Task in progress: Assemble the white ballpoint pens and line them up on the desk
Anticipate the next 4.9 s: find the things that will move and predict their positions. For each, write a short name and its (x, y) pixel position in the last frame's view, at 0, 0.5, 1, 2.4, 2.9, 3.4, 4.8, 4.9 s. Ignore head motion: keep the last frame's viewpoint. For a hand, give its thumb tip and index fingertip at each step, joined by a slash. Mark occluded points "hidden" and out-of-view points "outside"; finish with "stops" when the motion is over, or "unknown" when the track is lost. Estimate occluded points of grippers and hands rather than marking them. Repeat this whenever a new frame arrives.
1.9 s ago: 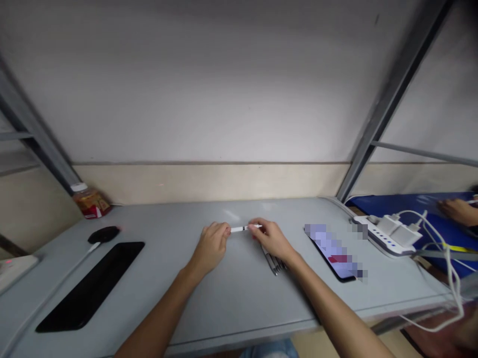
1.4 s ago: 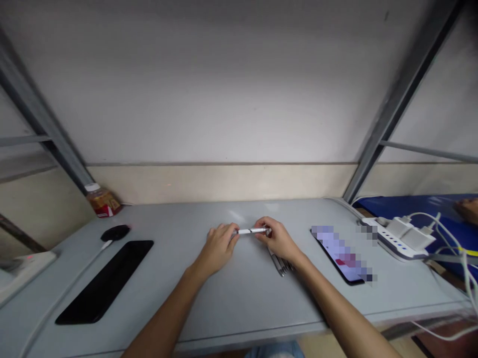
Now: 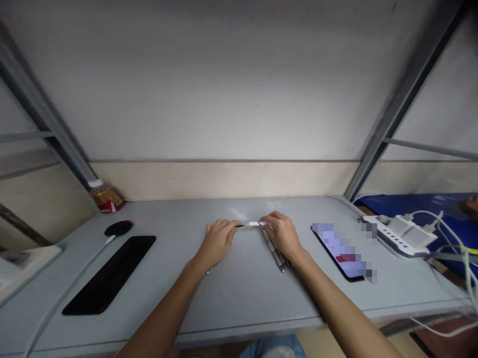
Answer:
white ballpoint pen with gray grip: (248, 224) (249, 226) (250, 228) (243, 230) (242, 229) (244, 229) (280, 223) (273, 228)
left hand: (235, 229)/(243, 228) (236, 230)/(241, 230) (240, 231)/(242, 235) (237, 229)/(239, 234) (236, 229)/(238, 235) (227, 231)/(234, 237) (215, 226)/(215, 225) (215, 227)/(215, 226)
right hand: (266, 225)/(260, 223) (264, 226)/(256, 223) (257, 226)/(255, 237) (259, 225)/(260, 236) (255, 233)/(254, 227) (254, 228)/(257, 239) (277, 207)/(274, 205) (271, 210)/(266, 206)

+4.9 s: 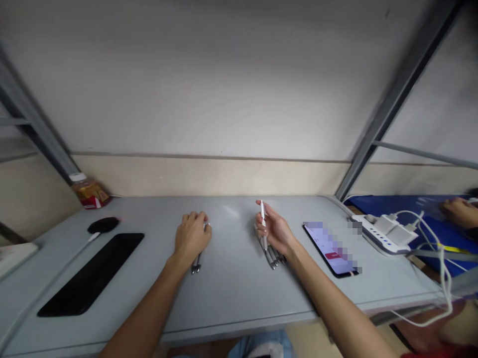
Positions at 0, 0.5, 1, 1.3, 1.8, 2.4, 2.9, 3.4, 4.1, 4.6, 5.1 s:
white ballpoint pen with gray grip: (264, 225) (258, 245) (261, 252) stops
white ballpoint pen with gray grip: (202, 251) (202, 251) (211, 247) (211, 246) (230, 244) (238, 225) (234, 227) stops
left hand: (208, 225)/(207, 223) (211, 230)/(211, 226) (216, 233)/(215, 231) (215, 233)/(217, 231) (240, 235)/(243, 235) (231, 227)/(234, 230) (221, 231)/(225, 239) (229, 226)/(228, 236) (221, 228)/(224, 237) (230, 228)/(229, 233) (230, 231)/(232, 233)
right hand: (265, 209)/(259, 204) (248, 232)/(250, 225) (251, 240)/(251, 228) (253, 240)/(252, 228) (243, 233)/(239, 231) (251, 221)/(253, 236) (250, 224)/(250, 234) (250, 225)/(248, 228) (248, 227)/(251, 237) (249, 230)/(247, 223) (250, 229)/(247, 232)

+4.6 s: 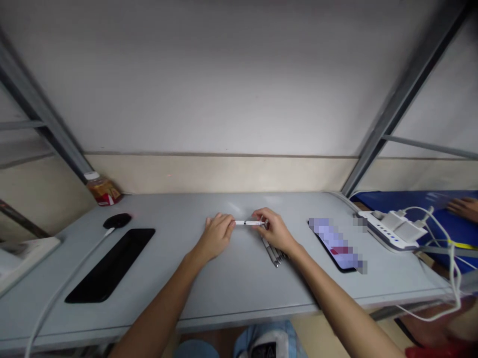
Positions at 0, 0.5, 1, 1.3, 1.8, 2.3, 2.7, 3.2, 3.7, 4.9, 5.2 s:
left hand: (235, 224)/(235, 229) (236, 226)/(237, 228) (236, 224)/(234, 234) (237, 226)/(237, 233) (235, 227)/(243, 223) (231, 222)/(237, 223) (231, 223)/(237, 224) (232, 224)/(239, 225) (237, 226)/(238, 232) stops
right hand: (254, 225)/(252, 219) (255, 225)/(252, 227) (255, 226)/(252, 228) (253, 228)/(249, 226) (261, 224)/(253, 223) (267, 220)/(258, 219) (263, 222)/(255, 221) (261, 223)/(253, 221) (252, 225)/(248, 223) stops

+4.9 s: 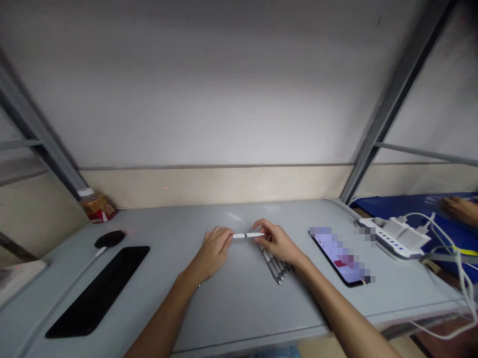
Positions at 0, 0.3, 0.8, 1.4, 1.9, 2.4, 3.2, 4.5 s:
white ballpoint pen with gray grip: (241, 236) (240, 237) (240, 237) (240, 238) (260, 235) (277, 233) (272, 238) (266, 268)
white ballpoint pen with gray grip: hidden hidden hidden hidden hidden (203, 264) (207, 261) (214, 255)
left hand: (233, 237)/(236, 243) (233, 238)/(236, 244) (233, 238)/(235, 245) (231, 240)/(231, 251) (236, 240)/(239, 242) (211, 235)/(207, 233) (211, 242)/(211, 238) (222, 236)/(221, 231)
right hand: (254, 239)/(254, 234) (255, 237)/(255, 239) (254, 239)/(253, 235) (255, 240)/(249, 237) (266, 219)/(260, 225) (276, 213)/(274, 209) (269, 216)/(267, 215) (253, 249)/(249, 239)

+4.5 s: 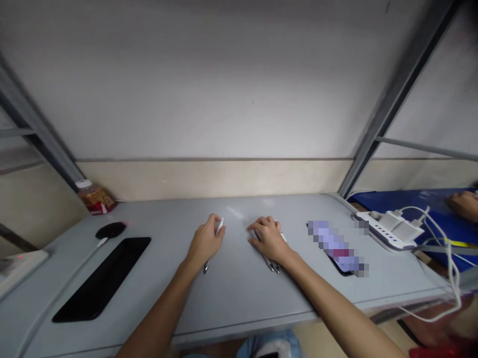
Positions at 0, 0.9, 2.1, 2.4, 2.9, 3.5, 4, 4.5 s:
white ballpoint pen with gray grip: (214, 246) (234, 234) (243, 227) (243, 228) (243, 230) (242, 230) (247, 219) (242, 229)
left hand: (222, 228)/(221, 223) (239, 233)/(245, 229) (233, 229)/(235, 236) (236, 232)/(236, 236) (235, 232)/(236, 236) (236, 230)/(234, 240) (231, 226)/(236, 225) (235, 230)/(236, 237)
right hand: (253, 240)/(249, 231) (250, 235)/(247, 224) (252, 228)/(249, 223) (253, 230)/(251, 223) (254, 230)/(251, 231) (258, 230)/(251, 229) (267, 221)/(261, 218) (252, 230)/(250, 228)

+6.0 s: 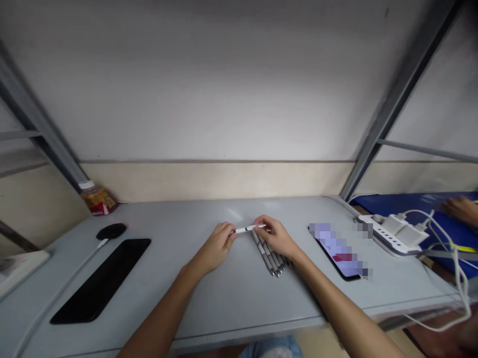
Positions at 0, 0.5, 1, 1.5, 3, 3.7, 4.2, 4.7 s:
white ballpoint pen with gray grip: (243, 230) (242, 231) (243, 233) (241, 233) (259, 228) (278, 226) (277, 226) (254, 243)
left hand: (236, 234)/(237, 239) (236, 233)/(238, 240) (236, 234)/(239, 239) (235, 235)/(237, 238) (234, 232)/(237, 230) (222, 230)/(226, 229) (219, 234)/(226, 231) (222, 235)/(227, 233)
right hand: (256, 229)/(254, 226) (255, 228)/(254, 236) (252, 238)/(250, 224) (253, 233)/(255, 239) (268, 212)/(265, 217) (278, 207)/(275, 203) (277, 207)/(275, 206) (249, 238)/(246, 220)

